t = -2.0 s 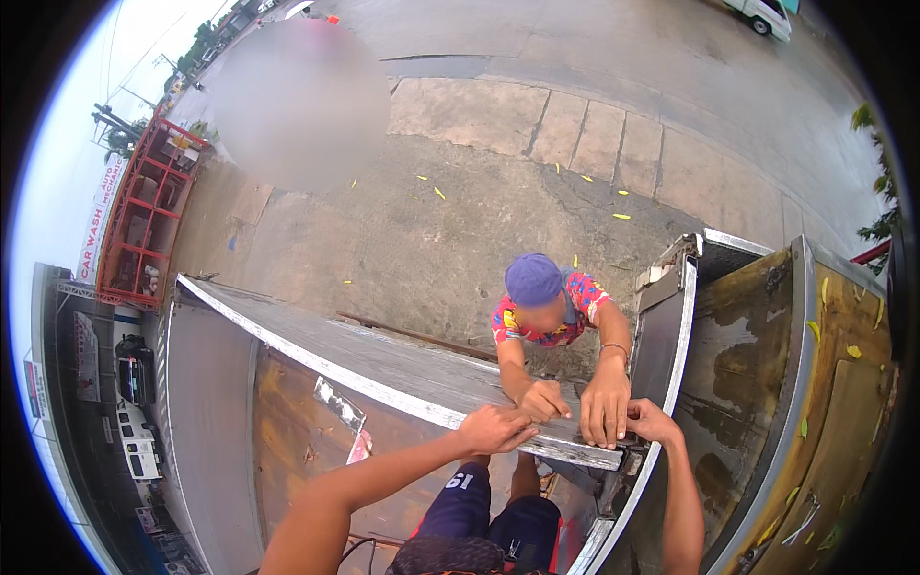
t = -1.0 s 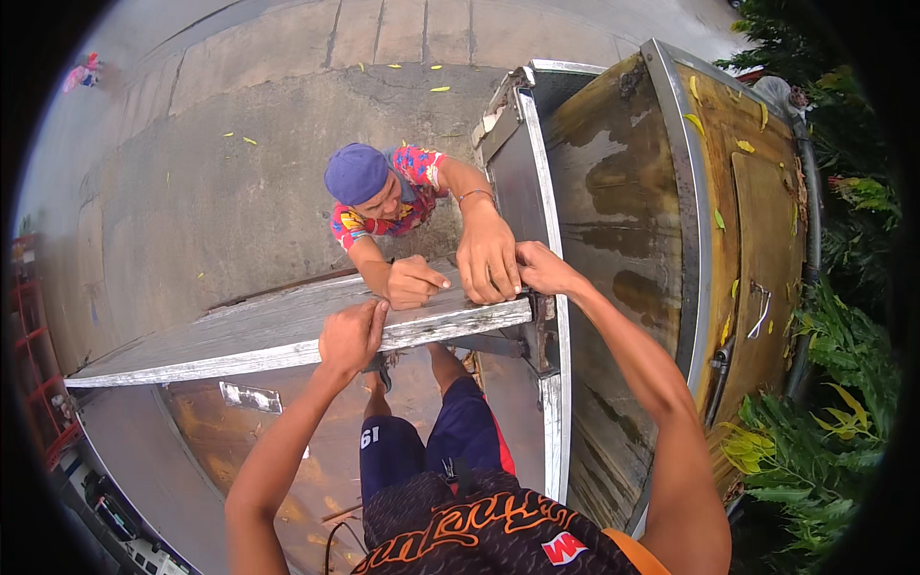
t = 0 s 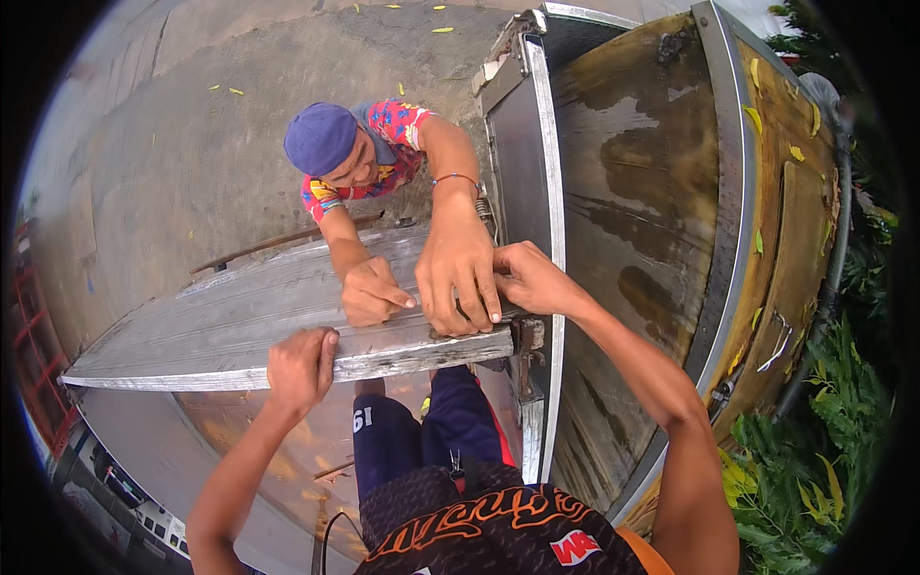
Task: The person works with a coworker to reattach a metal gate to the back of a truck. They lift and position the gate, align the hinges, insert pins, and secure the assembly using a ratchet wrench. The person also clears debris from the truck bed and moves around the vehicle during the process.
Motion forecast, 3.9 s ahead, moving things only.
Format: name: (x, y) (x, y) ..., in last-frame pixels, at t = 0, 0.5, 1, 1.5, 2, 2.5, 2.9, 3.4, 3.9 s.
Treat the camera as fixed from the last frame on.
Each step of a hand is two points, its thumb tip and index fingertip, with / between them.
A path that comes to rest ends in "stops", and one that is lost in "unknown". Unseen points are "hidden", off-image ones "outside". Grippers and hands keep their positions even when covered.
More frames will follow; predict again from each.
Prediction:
silver metal tailgate: (295, 316) (299, 317) (299, 317) (310, 316) (323, 312) stops
left hand: (330, 335)/(327, 338) (330, 339)/(327, 342) (328, 340)/(327, 343) (326, 340)/(325, 344) (316, 329)/(321, 337) (368, 264)/(372, 266) (400, 291)/(409, 279) (450, 337)/(478, 320) (448, 335)/(483, 309)
right hand: (489, 278)/(478, 272) (488, 281)/(473, 273) (476, 273)/(468, 271) (507, 242)/(498, 243) (498, 311)/(492, 300) (504, 328)/(497, 304) (513, 318)/(507, 299) (515, 319)/(516, 296) (500, 323)/(502, 315)

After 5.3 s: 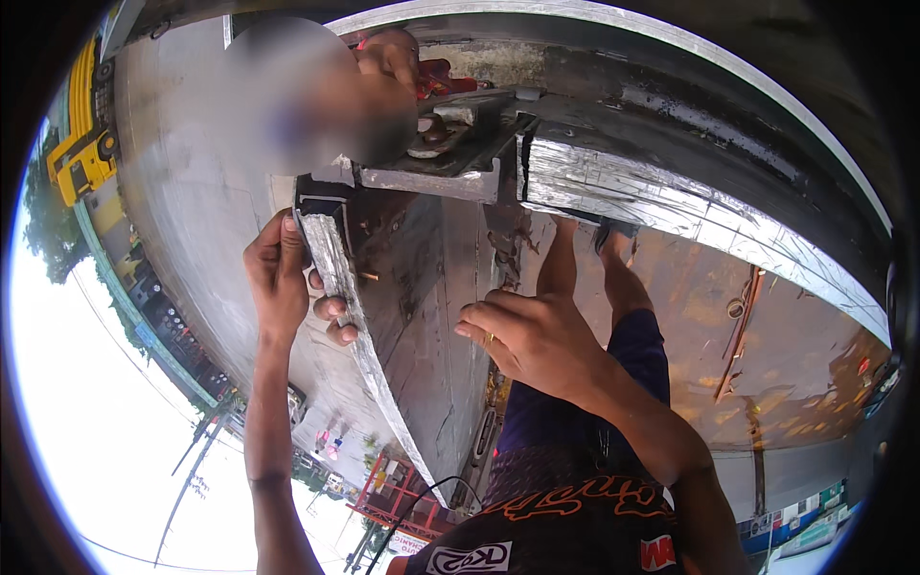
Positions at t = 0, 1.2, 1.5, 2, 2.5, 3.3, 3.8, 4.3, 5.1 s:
silver metal tailgate: (417, 331) (423, 349) stops
brass-colored bolt: (487, 339) (265, 201) (311, 185) (327, 200) (321, 193) (311, 181) (307, 208) (330, 164) outside
left hand: (286, 213)/(314, 222) (355, 208)/(388, 192) (381, 238)/(406, 195) (358, 271)/(388, 205) (374, 269)/(395, 195) (373, 264)/(399, 190) (378, 259)/(401, 187) (385, 247)/(403, 190) (371, 229)/(388, 190)
right hand: (467, 328)/(479, 319) (260, 184)/(249, 177) (312, 178)/(313, 177) (312, 186)/(329, 183) (273, 197)/(311, 188) (289, 197)/(309, 190) (281, 193)/(297, 190) (312, 179)/(306, 192) unknown

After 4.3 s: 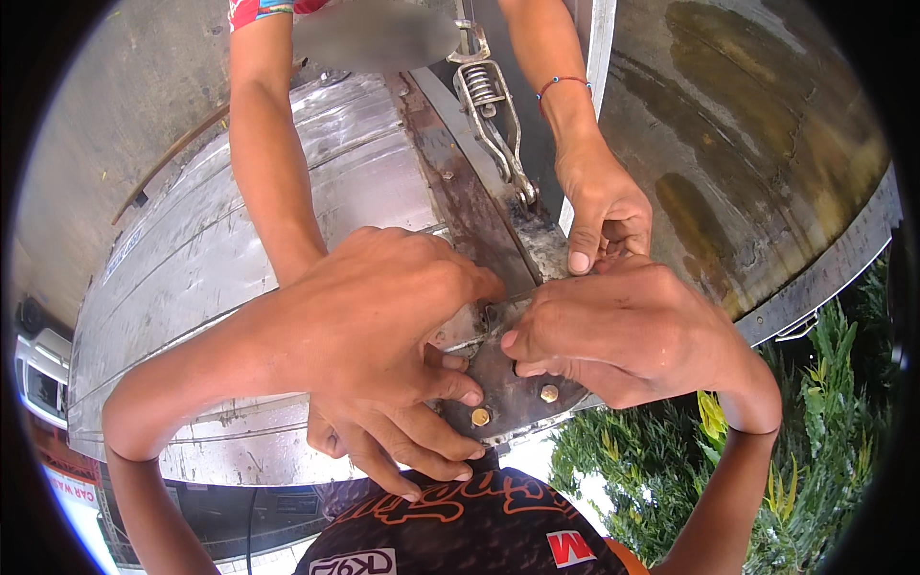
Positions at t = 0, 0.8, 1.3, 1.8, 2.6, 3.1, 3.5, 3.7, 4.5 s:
brass-colored bolt: (600, 396) (647, 421) (624, 407) (611, 394) (423, 324) (412, 340) hidden hidden hidden
left hand: (451, 377)/(474, 304) (446, 346)/(502, 331) (434, 333)/(462, 308) (338, 451)/(345, 411) (570, 402)/(585, 381) (520, 334)/(489, 309) (522, 368)/(493, 328) (519, 370)/(495, 320) (493, 233)/(465, 187)
right hand: (572, 352)/(541, 333) (666, 421)/(671, 403) (644, 405)/(646, 390) (628, 388)/(627, 374) (447, 292)/(422, 308) (425, 310)/(406, 328) (416, 325)/(415, 322) (412, 319)/(406, 315) (500, 416)/(484, 408)

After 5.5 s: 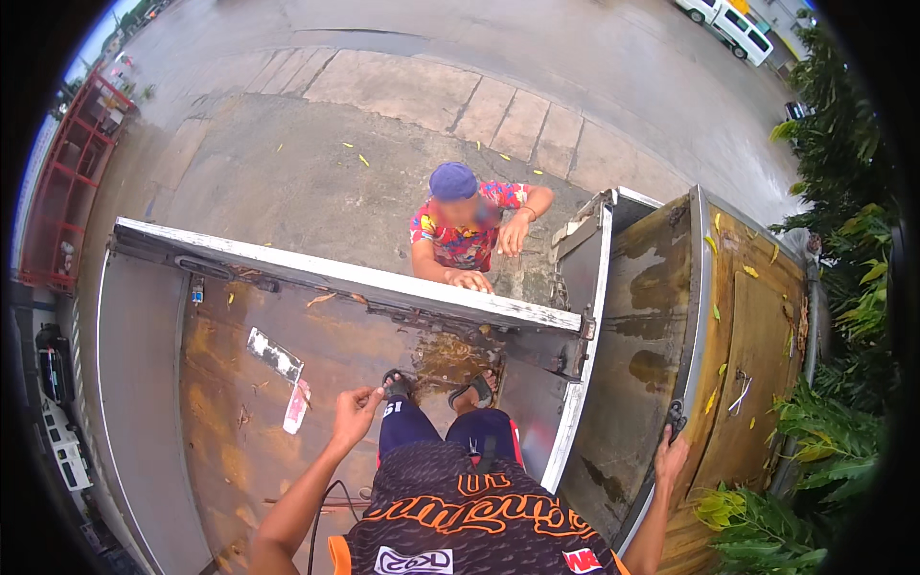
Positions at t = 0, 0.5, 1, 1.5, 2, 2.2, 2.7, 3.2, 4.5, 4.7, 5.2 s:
ratchet and socket wrench: (673, 428) (307, 379) (185, 316) (108, 347) (104, 379) (109, 379) (109, 425) (113, 465) (133, 507) (130, 500) (111, 461)
left hand: (381, 390)/(381, 396) (270, 427)/(272, 414) (213, 437)/(214, 429) (169, 451)/(169, 445) (129, 468)/(145, 474) (141, 470)/(147, 478) (138, 461)/(144, 471) (147, 498)/(160, 507) (164, 541)/(173, 546) (152, 531)/(159, 535) (123, 480)/(127, 472)
right hand: (667, 426)/(671, 431) (307, 382)/(328, 384) (187, 314)/(198, 324) (109, 351)/(116, 352) (106, 384)/(110, 379) (115, 386)/(115, 382) (114, 430)/(114, 426) (116, 468)/(114, 463) (137, 512)/(139, 507) (133, 505)/(137, 502) (113, 464)/(118, 462)

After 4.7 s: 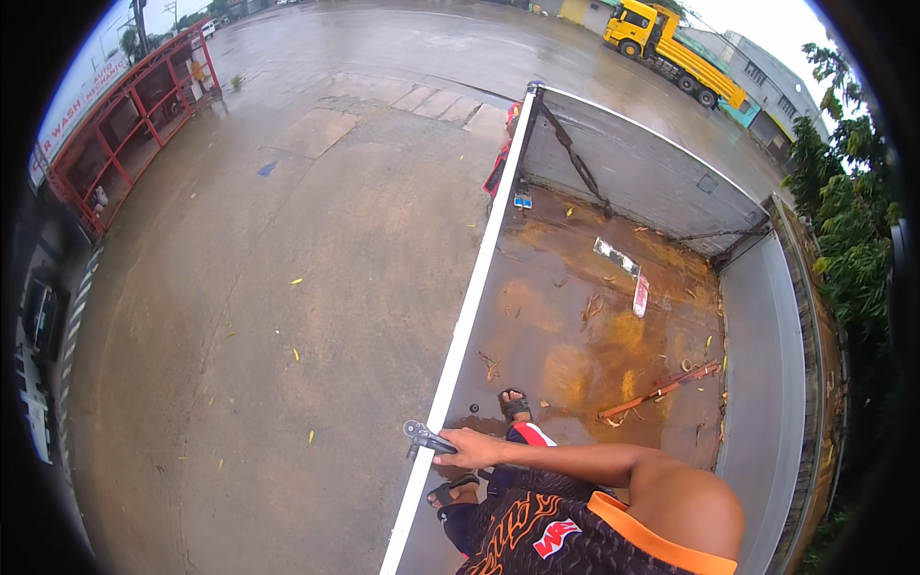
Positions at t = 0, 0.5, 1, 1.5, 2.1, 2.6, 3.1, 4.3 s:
silver metal tailgate: (640, 172) (640, 172) (640, 172) (640, 172) (640, 172) (600, 169) (584, 156) (592, 165)
ratchet and socket wrench: (434, 441) (550, 273) (585, 181) (591, 144) (577, 129) (568, 136) (554, 182) (529, 246)
left hand: (340, 569)/outside (578, 309)/(567, 304) (598, 198)/(591, 200) (599, 147)/(593, 150) (589, 128)/(587, 133) (581, 133)/(580, 136) (567, 181)/(564, 185) (539, 240)/(539, 247)
right hand: (431, 459)/(443, 449) (555, 272)/(559, 276) (582, 167)/(581, 171) (587, 135)/(586, 137) (580, 118)/(576, 122) (586, 127)/(594, 128) (587, 115)/(596, 114) (582, 112)/(591, 110)

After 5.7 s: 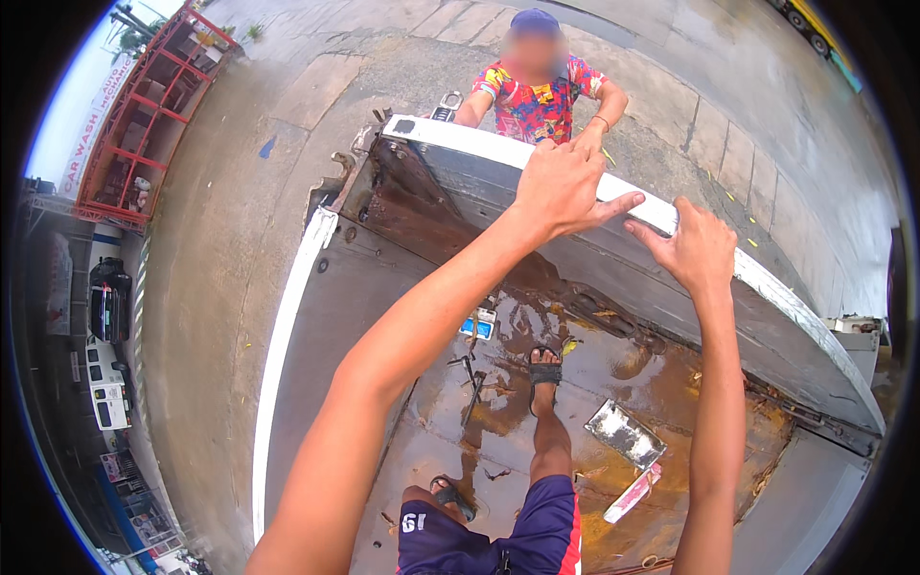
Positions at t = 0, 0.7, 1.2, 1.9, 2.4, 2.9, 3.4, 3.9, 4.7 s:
silver metal tailgate: (632, 259) (616, 259) (629, 244) (618, 215) (625, 226) (627, 226) (637, 224) (654, 234) (613, 265)
left hand: (640, 200)/(591, 171) (626, 189)/(597, 175) (637, 167)/(615, 158) (618, 214)/(594, 204) (623, 207)/(599, 197) (603, 189)/(563, 183) (597, 187)/(561, 182) (612, 211)/(567, 191) (621, 121)/(599, 116)
right hand: (627, 228)/(680, 223) (628, 232)/(681, 229) (644, 214)/(693, 213) (635, 251)/(677, 250) (633, 257)/(676, 247) (634, 263)/(675, 245) (634, 264)/(672, 245) (633, 262)/(672, 248) (635, 192)/(684, 159)

